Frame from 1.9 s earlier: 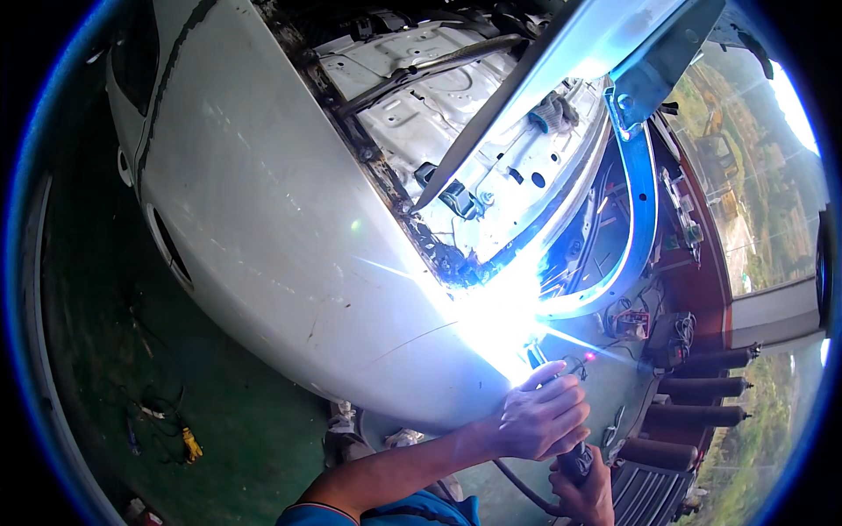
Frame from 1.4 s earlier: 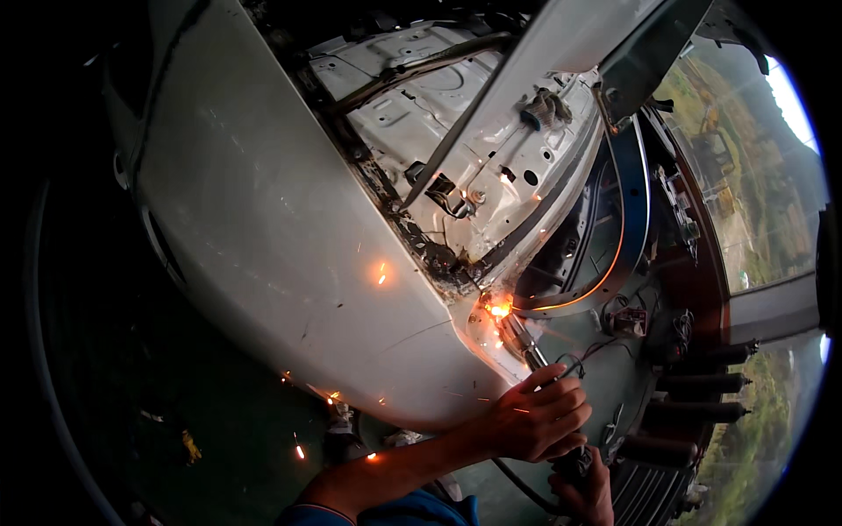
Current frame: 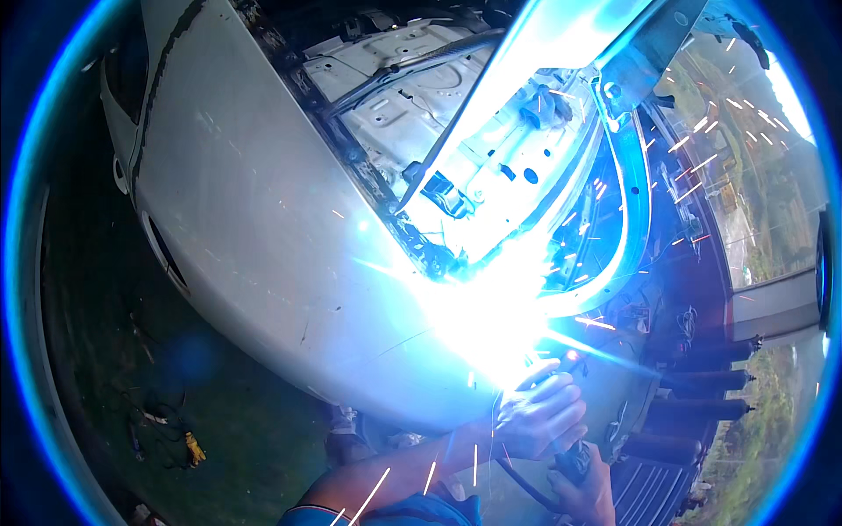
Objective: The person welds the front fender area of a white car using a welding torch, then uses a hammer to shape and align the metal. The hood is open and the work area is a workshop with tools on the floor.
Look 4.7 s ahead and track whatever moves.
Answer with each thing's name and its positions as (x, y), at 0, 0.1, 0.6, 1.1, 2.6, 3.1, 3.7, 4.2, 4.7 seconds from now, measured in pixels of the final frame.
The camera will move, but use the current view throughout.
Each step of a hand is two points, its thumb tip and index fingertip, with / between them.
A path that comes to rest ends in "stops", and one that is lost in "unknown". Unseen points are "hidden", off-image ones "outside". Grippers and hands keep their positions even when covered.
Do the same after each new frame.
welding torch: (541, 376) (542, 377) (540, 370) (539, 373) (576, 357) (465, 312) (433, 314) hidden hidden
metal body hammer: hidden hidden hidden hidden (572, 340) (572, 340) (504, 299) (531, 316) (656, 320)
left hand: (579, 425)/(575, 410) (580, 425)/(577, 409) (583, 428)/(584, 408) (586, 434)/(581, 411) (556, 405)/(557, 395) (545, 409)/(541, 404) (556, 405)/(550, 400) (544, 401)/(540, 398) (550, 397)/(547, 394)
right hand: (554, 473)/(565, 452) (554, 472)/(566, 449) (556, 475)/(565, 449) (551, 482)/(568, 455) (579, 413)/(582, 393) (476, 329)/(477, 313) (453, 320)/(456, 320) (461, 318)/(463, 320) (583, 325)/(584, 316)

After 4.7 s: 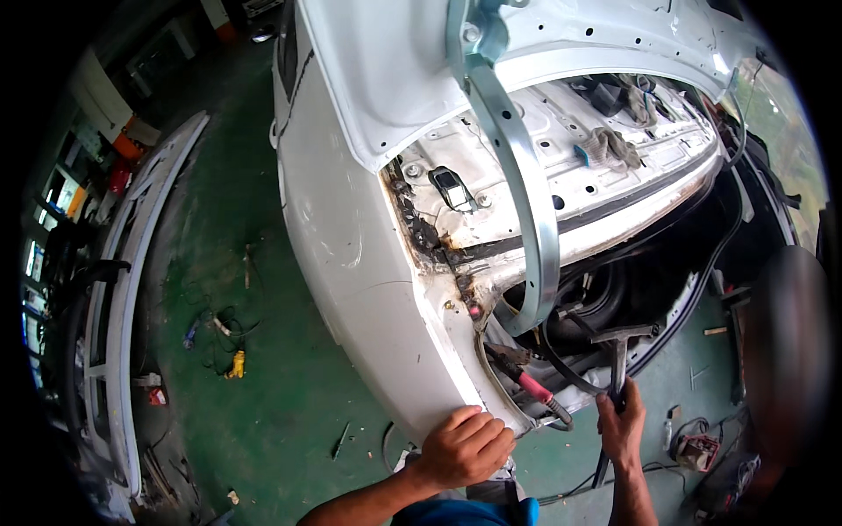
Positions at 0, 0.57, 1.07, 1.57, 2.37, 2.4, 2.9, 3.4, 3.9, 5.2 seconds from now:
metal body hammer: (618, 368) (446, 377) (433, 342) (437, 338) (393, 321) (389, 311) (420, 320) (524, 364) (435, 314) (418, 306)
left hand: (510, 443)/(508, 436) (510, 454)/(508, 446) (508, 456)/(504, 449) (506, 456)/(503, 450) (506, 458)/(501, 450) (505, 457)/(501, 450) (502, 455)/(499, 447) (503, 452)/(501, 448) (504, 458)/(503, 449) (498, 461)/(495, 452)
right hand: (601, 399)/(609, 392) (525, 410)/(538, 379) (513, 384)/(524, 367) (507, 372)/(521, 364) (494, 380)/(512, 359) (493, 378)/(511, 359) (501, 403)/(520, 382) (549, 414)/(566, 387) (506, 363)/(523, 350) (503, 357)/(518, 348)

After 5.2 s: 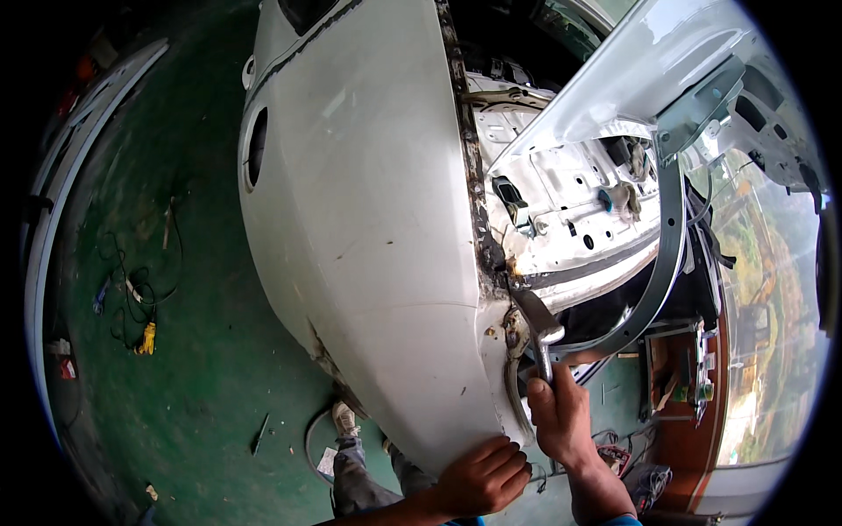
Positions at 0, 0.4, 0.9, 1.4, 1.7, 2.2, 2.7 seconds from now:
metal body hammer: (542, 350) (560, 339) (553, 342) (572, 391) (561, 392) (557, 408) (556, 424)
right hand: (533, 382)/(538, 372) (534, 369)/(539, 366) (537, 367)/(531, 371) (561, 413)/(563, 398) (554, 414)/(561, 397) (550, 432)/(553, 415) (555, 454)/(538, 434)

